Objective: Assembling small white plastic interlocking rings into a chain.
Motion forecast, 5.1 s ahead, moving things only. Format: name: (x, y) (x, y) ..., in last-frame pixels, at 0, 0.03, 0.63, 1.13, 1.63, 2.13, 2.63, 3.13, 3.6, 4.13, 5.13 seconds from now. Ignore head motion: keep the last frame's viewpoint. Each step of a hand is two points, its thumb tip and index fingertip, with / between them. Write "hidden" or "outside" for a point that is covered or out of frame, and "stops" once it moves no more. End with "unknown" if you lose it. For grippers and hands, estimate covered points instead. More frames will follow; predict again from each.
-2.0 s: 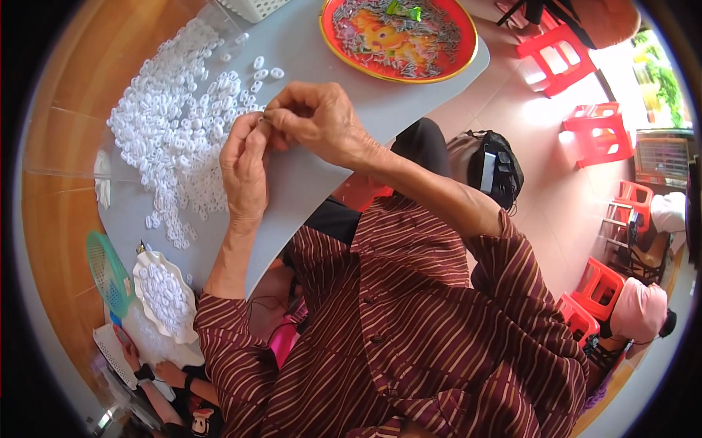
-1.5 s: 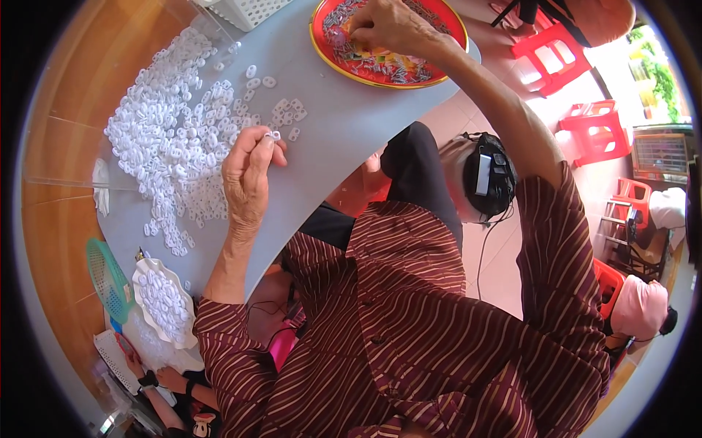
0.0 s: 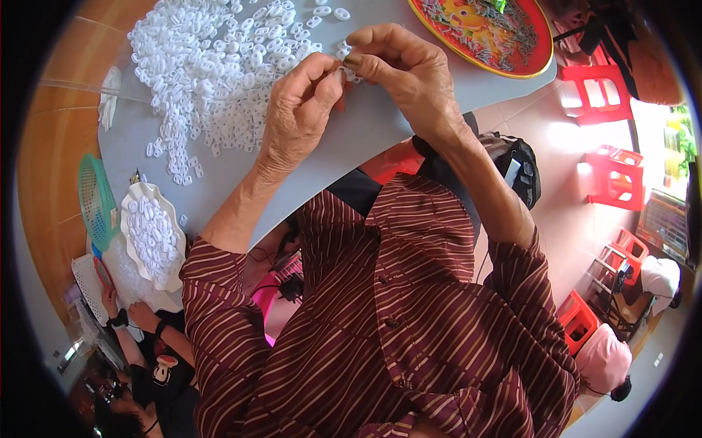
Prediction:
small white plastic plate with two holes: (341, 65) (340, 65) (345, 70) (346, 64) (335, 63) (352, 57) (353, 56) (351, 59) (348, 58) (344, 68) (350, 73)
white oval plastic cap: hidden hidden hidden hidden hidden (338, 18) (337, 37) (346, 44) (351, 46) (346, 59) (351, 70)
left hand: (340, 74)/(342, 76) (339, 74)/(343, 76) (347, 77)/(347, 75) (343, 75)/(343, 74) (324, 58)/(330, 60) (325, 22)/(340, 9) (331, 29)/(334, 49) (339, 37)/(334, 57) (346, 45)/(342, 56) (334, 50)/(331, 56) (337, 59)/(329, 74)
right hand: (354, 60)/(351, 46) (354, 61)/(352, 46) (346, 65)/(353, 64) (350, 60)/(353, 63) (351, 61)/(354, 63) (360, 58)/(359, 61) (360, 57)/(360, 49) (359, 59)/(362, 40) (361, 58)/(356, 39) (345, 77)/(345, 51) (344, 84)/(354, 68)

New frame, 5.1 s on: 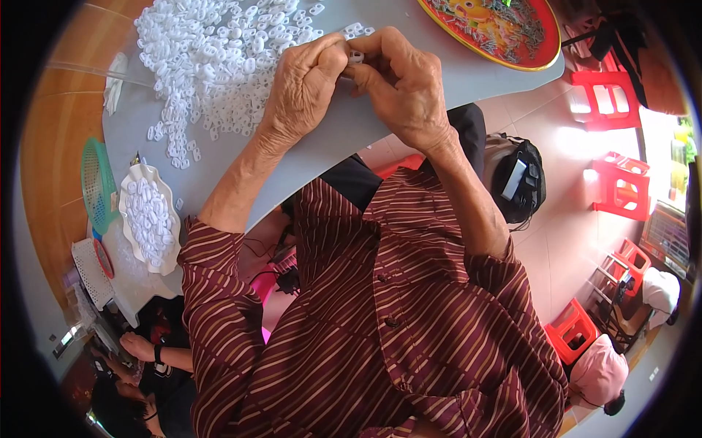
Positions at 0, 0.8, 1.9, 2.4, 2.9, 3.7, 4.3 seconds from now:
small white plastic plate with two holes: hidden hidden hidden (336, 11) (341, 44) (342, 47) (333, 57)
left hand: (342, 44)/(334, 60) (348, 59)/(353, 80) (364, 67)/(363, 83) (332, 43)/(346, 58) (329, 42)/(341, 59) (336, 50)/(340, 58) (324, 56)/(332, 68)
right hand: (348, 70)/(359, 54) outside (339, 35)/(336, 31) (340, 16)/(333, 14) (354, 48)/(346, 33) (359, 51)/(351, 53) outside

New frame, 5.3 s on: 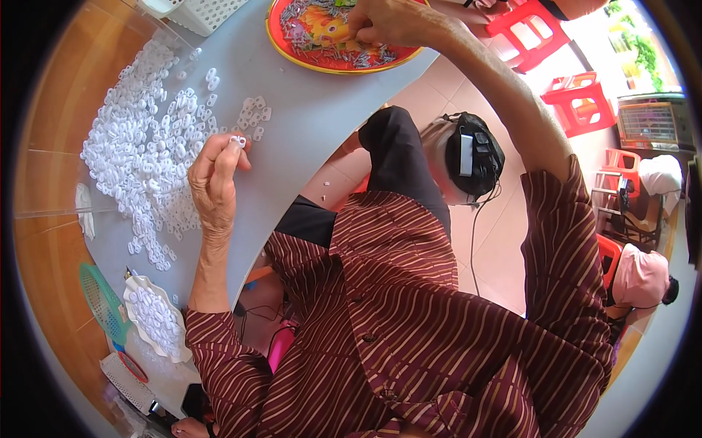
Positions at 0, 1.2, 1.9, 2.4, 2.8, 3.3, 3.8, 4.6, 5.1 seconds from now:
small white plastic plate with two holes: (238, 141) (249, 142) (251, 145) (250, 134) (251, 136) (242, 129) (252, 121) (250, 129) (250, 130)
left hand: (231, 145)/(242, 143) (240, 145)/(250, 149) (246, 145)/(250, 150) (250, 142)/(251, 142) (244, 142)/(250, 142) (234, 136)/(247, 133) (180, 124)/(185, 118) (219, 127)/(217, 123) (223, 120)/(230, 114)
right hand: (364, 35)/(360, 29) (257, 130)/(246, 118) (260, 140)/(244, 123) (253, 131)/(259, 127) (252, 130)/(256, 126) (250, 129)/(249, 128) (260, 119)/(258, 121) (255, 132)/(251, 124) (256, 134)/(250, 109)

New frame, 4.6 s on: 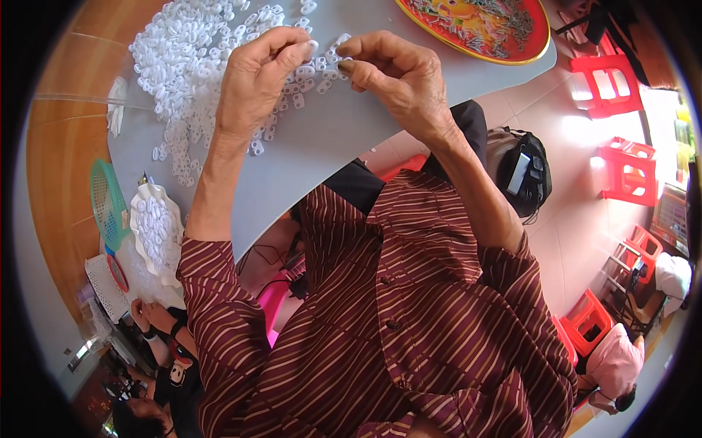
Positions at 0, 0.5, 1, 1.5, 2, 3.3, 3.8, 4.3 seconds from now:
small white plastic plate with two holes: (343, 64) (344, 65) (344, 63) (339, 65) (340, 61) (346, 72) (344, 70) (354, 44)
white oval plastic cap: (311, 48) (331, 50) (342, 49) (337, 52) (343, 54) (346, 67) (345, 66) (352, 39)
left hand: (306, 50)/(304, 46) (318, 44)/(325, 41) (332, 43)/(334, 38) (323, 47)/(327, 55) (332, 52)/(330, 58) (330, 62)/(332, 64) (327, 57)/(331, 68) (341, 80)/(343, 83)
right hand: (349, 68)/(345, 59) (350, 71)/(350, 44) (353, 64)/(348, 39) (347, 72)/(344, 43) (347, 67)/(348, 44) (340, 83)/(348, 65) (342, 79)/(345, 60) (355, 37)/(356, 29)

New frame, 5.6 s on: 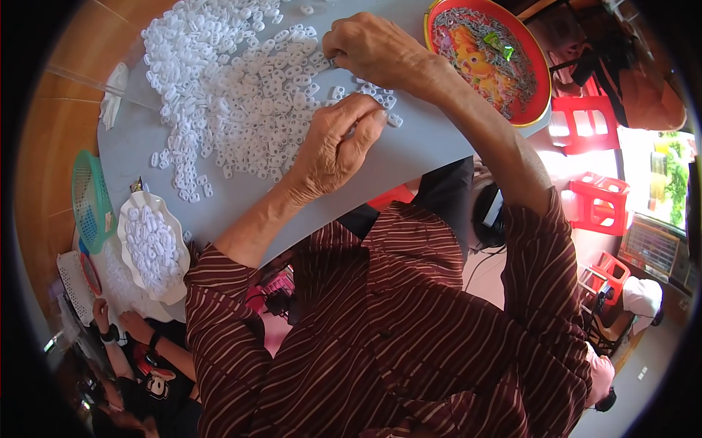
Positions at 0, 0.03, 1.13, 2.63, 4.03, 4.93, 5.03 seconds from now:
small white plastic plate with two holes: (331, 61) (332, 61) (355, 79) (356, 108) (365, 103) (371, 100) (372, 99)
left hand: (377, 118)/(377, 120) (378, 117)/(378, 120) (342, 75)/(353, 81) (349, 106)/(358, 110) (358, 101)/(364, 104) (363, 101)/(370, 104) (364, 100)/(371, 102)
right hand: (339, 56)/(332, 52) (340, 56)/(334, 51) (369, 78)/(364, 69) (487, 67)/(483, 55) (383, 94)/(377, 84) (383, 93)/(385, 77) (384, 93)/(386, 76)

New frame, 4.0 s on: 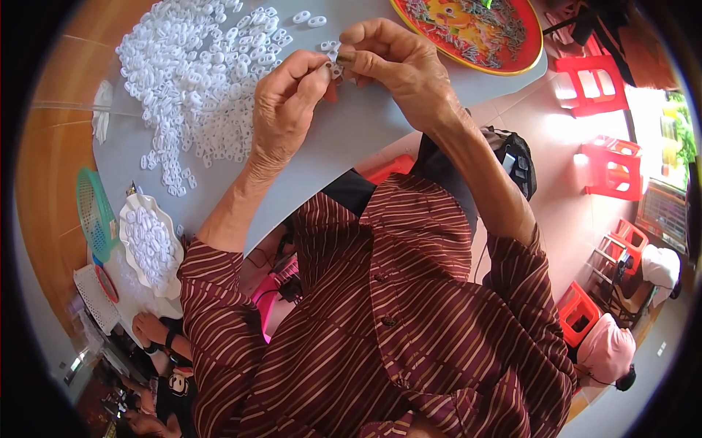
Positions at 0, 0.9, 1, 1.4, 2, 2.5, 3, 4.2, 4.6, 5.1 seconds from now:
small white plastic plate with two holes: (333, 70) (339, 66) (339, 65) (341, 65) (345, 65) (340, 64) (344, 63) (344, 63) (341, 62) (343, 56)
left hand: (324, 69)/(333, 72) (330, 68)/(340, 70) (331, 67)/(341, 69) (334, 68)/(340, 69) (339, 75)/(342, 74) (339, 74)/(344, 71) (337, 68)/(344, 67) (332, 66)/(343, 66) (331, 63)/(343, 63) (311, 34)/(312, 30)
right hand: (347, 56)/(342, 48) (348, 56)/(350, 40) (349, 56)/(351, 39) (352, 56)/(354, 40) (358, 58)/(360, 37) (351, 63)/(350, 58) stops

